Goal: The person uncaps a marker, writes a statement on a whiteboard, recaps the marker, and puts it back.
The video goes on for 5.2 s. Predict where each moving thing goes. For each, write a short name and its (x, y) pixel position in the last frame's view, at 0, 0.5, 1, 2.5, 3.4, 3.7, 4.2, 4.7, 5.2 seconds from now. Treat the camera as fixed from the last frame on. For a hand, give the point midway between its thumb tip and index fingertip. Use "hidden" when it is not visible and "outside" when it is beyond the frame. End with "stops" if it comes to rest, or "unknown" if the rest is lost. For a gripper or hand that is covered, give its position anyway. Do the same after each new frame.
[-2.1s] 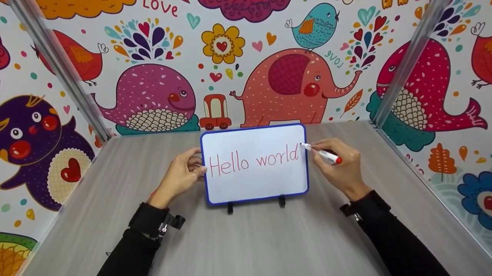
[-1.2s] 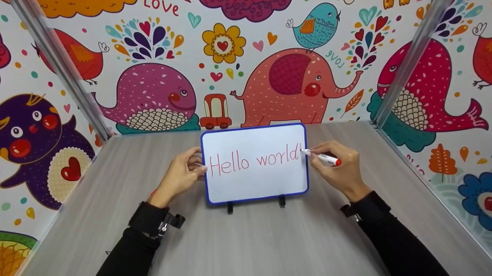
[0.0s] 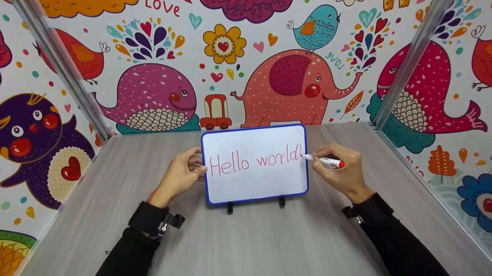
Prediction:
left hand: (205, 162) (205, 163) (205, 163) (206, 165) (185, 168) (171, 177) (161, 186) (159, 192) (160, 195)

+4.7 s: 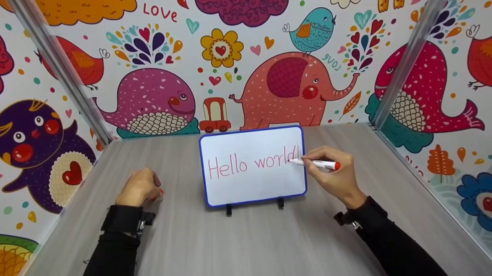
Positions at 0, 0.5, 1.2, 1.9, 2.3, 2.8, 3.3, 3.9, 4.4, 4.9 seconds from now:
white marker with red end: (316, 163) (314, 164) (312, 165) (309, 167) (308, 167) (306, 168) (304, 169) (299, 173) (294, 175) (290, 179)
red marker cap: (160, 193) (162, 193) (169, 187) (179, 172) (185, 166) (193, 165) (208, 172) (223, 178) (230, 182) (235, 187)
left hand: (159, 195) (160, 198) (168, 192) (180, 176) (186, 171) (195, 169) (210, 175) (226, 182) (234, 187) (240, 191)
right hand: (305, 164) (303, 164) (301, 167) (299, 169) (298, 168) (296, 170) (294, 172) (289, 176) (284, 179) (281, 183)

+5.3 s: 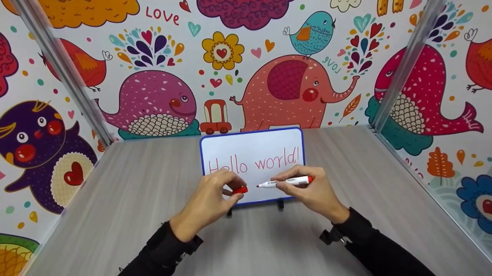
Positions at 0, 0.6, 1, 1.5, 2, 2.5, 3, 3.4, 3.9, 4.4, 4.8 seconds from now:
white marker with red end: (286, 182) (282, 186) (280, 188) (277, 192) stops
red marker cap: (241, 190) (247, 194) (249, 196) (249, 199) (250, 197) (250, 197) (251, 197) stops
left hand: (245, 195) (250, 199) (253, 201) (256, 203) stops
right hand: (277, 187) (273, 191) (271, 193) (270, 196) (270, 196) (270, 197) stops

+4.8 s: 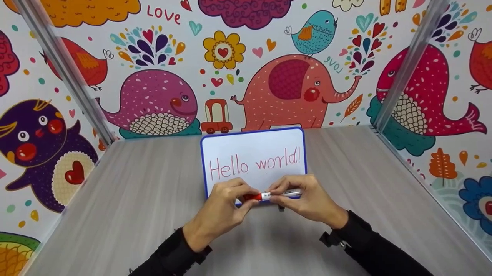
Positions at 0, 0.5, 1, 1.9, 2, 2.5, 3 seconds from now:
white marker with red end: (280, 195) (279, 195) (278, 193) (292, 182) (295, 181) (306, 173) (316, 166)
red marker cap: (255, 197) (253, 197) (253, 195) (267, 181) (271, 179) (283, 169) (294, 161)
left hand: (259, 203) (258, 203) (255, 201) (232, 189) (229, 188) (216, 182) (204, 180)
right hand: (272, 201) (271, 201) (268, 199) (283, 188) (285, 187) (296, 176) (307, 168)

